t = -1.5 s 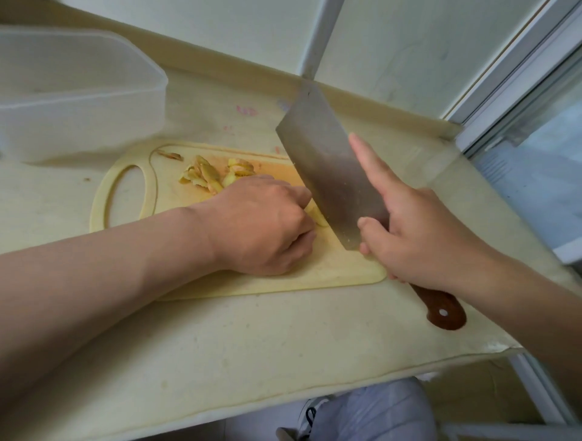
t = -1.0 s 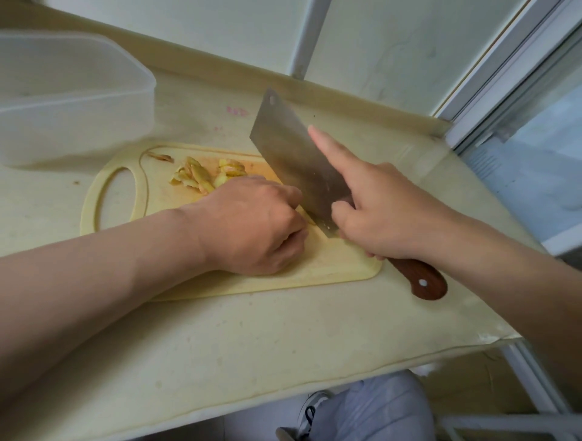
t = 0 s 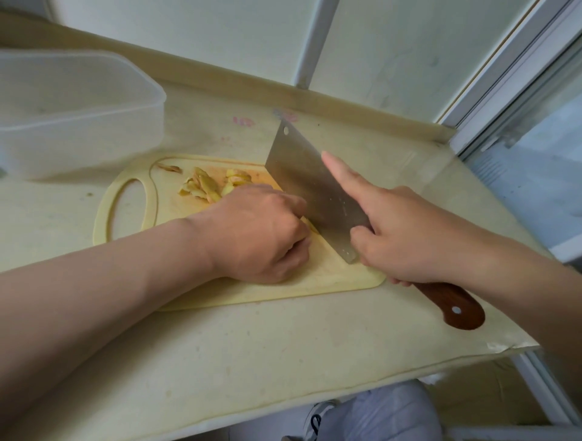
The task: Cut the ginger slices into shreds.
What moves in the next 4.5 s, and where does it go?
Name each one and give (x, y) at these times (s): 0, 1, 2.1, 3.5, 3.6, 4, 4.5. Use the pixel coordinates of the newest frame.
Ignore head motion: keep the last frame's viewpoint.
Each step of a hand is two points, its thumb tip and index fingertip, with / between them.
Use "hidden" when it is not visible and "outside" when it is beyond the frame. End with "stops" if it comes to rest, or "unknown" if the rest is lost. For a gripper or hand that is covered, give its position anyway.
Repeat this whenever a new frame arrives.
cleaver with wooden handle: (338, 207) (354, 192) (340, 161) stops
ginger slice: hidden hidden hidden (236, 184) (236, 184) (239, 177) (273, 150)
left hand: (309, 237)/(284, 240) (279, 195)/(274, 188) (264, 187)/(268, 176) (224, 169)/(264, 174) (221, 165)/(262, 173) (234, 165)/(255, 169) (260, 149)/(278, 137)
right hand: (357, 224)/(317, 143) (365, 203)/(346, 135) (343, 177)/(345, 111) (340, 184)/(339, 107) (339, 185)/(345, 103) (339, 186)/(352, 101) (342, 186)/(344, 103)

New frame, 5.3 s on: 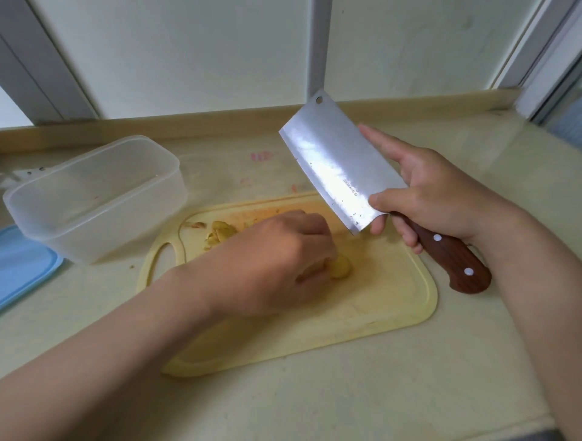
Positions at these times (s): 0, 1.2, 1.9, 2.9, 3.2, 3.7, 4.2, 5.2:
cleaver with wooden handle: (364, 179) (374, 247) (363, 232) (366, 232) (348, 231) (356, 239) (362, 244) (346, 229)
left hand: (324, 274)/(324, 265) (335, 272)/(328, 276) (338, 280)/(325, 282) (336, 279)/(328, 278) (334, 279)/(324, 279) (333, 279)/(324, 279) (332, 278)/(323, 279) (332, 280)/(319, 282)
right hand: (374, 201)/(355, 113) (396, 259)/(347, 175) (381, 244)/(332, 164) (387, 258)/(347, 168) (368, 241)/(309, 168) (374, 249)/(317, 172) (387, 260)/(336, 179) (374, 247)/(333, 160)

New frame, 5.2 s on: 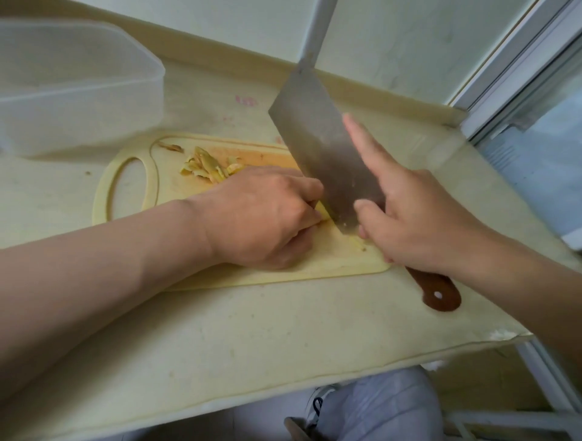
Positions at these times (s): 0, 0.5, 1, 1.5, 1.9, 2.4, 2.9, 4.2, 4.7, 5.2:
cleaver with wooden handle: (340, 175) (326, 165) (325, 173) (338, 188) (325, 163) (349, 172) (313, 158) (310, 159) (325, 179) (338, 171)
right hand: (360, 198)/(347, 103) (349, 187)/(321, 95) (349, 189)/(310, 104) (358, 204)/(318, 116) (346, 185)/(320, 94) (365, 202)/(364, 101) (336, 178)/(301, 89) (334, 178)/(300, 87) (341, 193)/(301, 107) (356, 204)/(342, 106)

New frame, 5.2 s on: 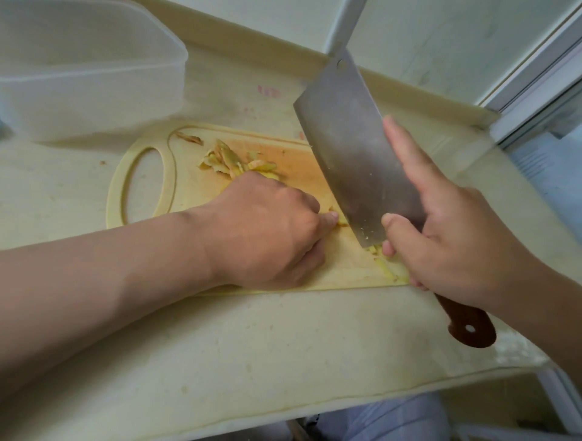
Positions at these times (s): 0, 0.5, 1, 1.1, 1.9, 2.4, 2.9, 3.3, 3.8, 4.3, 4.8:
cleaver with wooden handle: (371, 175) (351, 177) (369, 177) (368, 179) (334, 163) (366, 165) (383, 178) (409, 156) (410, 172) (425, 196) (425, 216)
bunch of ginger shreds: hidden hidden hidden hidden hidden hidden hidden (342, 214) (355, 198) (343, 215) (343, 215)
left hand: (332, 228)/(316, 226) (335, 230)/(323, 220) (330, 231)/(320, 221) (331, 232)/(321, 220) (333, 232)/(324, 219) (324, 234)/(320, 216) (311, 234)/(286, 238) (310, 147)/(330, 171) (338, 160)/(361, 184) (314, 192)/(322, 159) (293, 166)/(314, 166)
right hand: (387, 212)/(384, 105) (371, 195)/(335, 99) (385, 210)/(385, 99) (385, 213)/(382, 102) (359, 186)/(323, 87) (382, 186)/(371, 87) (392, 201)/(387, 107) (411, 175)/(423, 97) (416, 195)/(432, 118) (425, 218)/(449, 125) (432, 236)/(434, 137)

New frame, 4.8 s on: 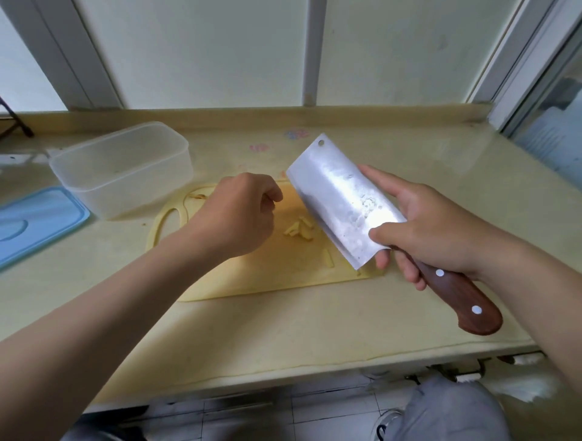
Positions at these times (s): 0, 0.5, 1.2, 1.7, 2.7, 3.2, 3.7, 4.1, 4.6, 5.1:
cleaver with wooden handle: (362, 216) (358, 210) (377, 184) (393, 173) (363, 187) (334, 182) (361, 193) (361, 200) (353, 217) (330, 202)
ginger slice: hidden hidden (250, 213) (250, 213) (244, 209) (251, 193) (308, 234) (314, 235) stops
left hand: (259, 200)/(279, 197) (247, 205)/(258, 195) (375, 282)/(374, 276) (347, 210)/(350, 207) (250, 217)/(246, 197) (237, 184)/(251, 178) (297, 225)/(299, 221) (306, 237)/(302, 240) (312, 245)/(303, 246) (308, 248)/(302, 244)
right hand: (375, 231)/(349, 157) (371, 216)/(336, 152) (390, 199)/(365, 134) (405, 190)/(394, 121) (374, 193)/(343, 134) (350, 198)/(320, 133) (376, 202)/(348, 134) (377, 207)/(344, 139) (369, 225)/(329, 158) (349, 218)/(312, 150)

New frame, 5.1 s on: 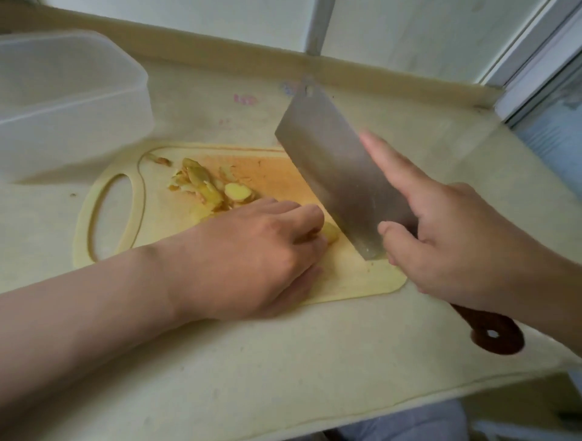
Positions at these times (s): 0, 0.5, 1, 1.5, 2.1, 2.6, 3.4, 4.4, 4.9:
cleaver with wooden handle: (362, 195) (365, 214) (355, 206) (355, 210) (341, 199) (339, 199) (348, 200) (317, 183) (338, 197)
ginger slice: (329, 234) (328, 233) (326, 233) (324, 235) (324, 236) (322, 236) (321, 235) (317, 237) (315, 234)
left hand: (324, 254)/(307, 241) (320, 256)/(311, 234) (320, 261)/(314, 235) (319, 262)/(314, 236) (321, 263)/(311, 235) (320, 263)/(313, 234) (315, 262)/(305, 234) stops
right hand: (380, 218)/(353, 116) (385, 228)/(338, 133) (373, 220)/(327, 127) (379, 223)/(332, 132) (362, 212)/(313, 123) (363, 213)/(311, 121) (376, 230)/(345, 127) (346, 201)/(299, 103) (365, 224)/(330, 121)

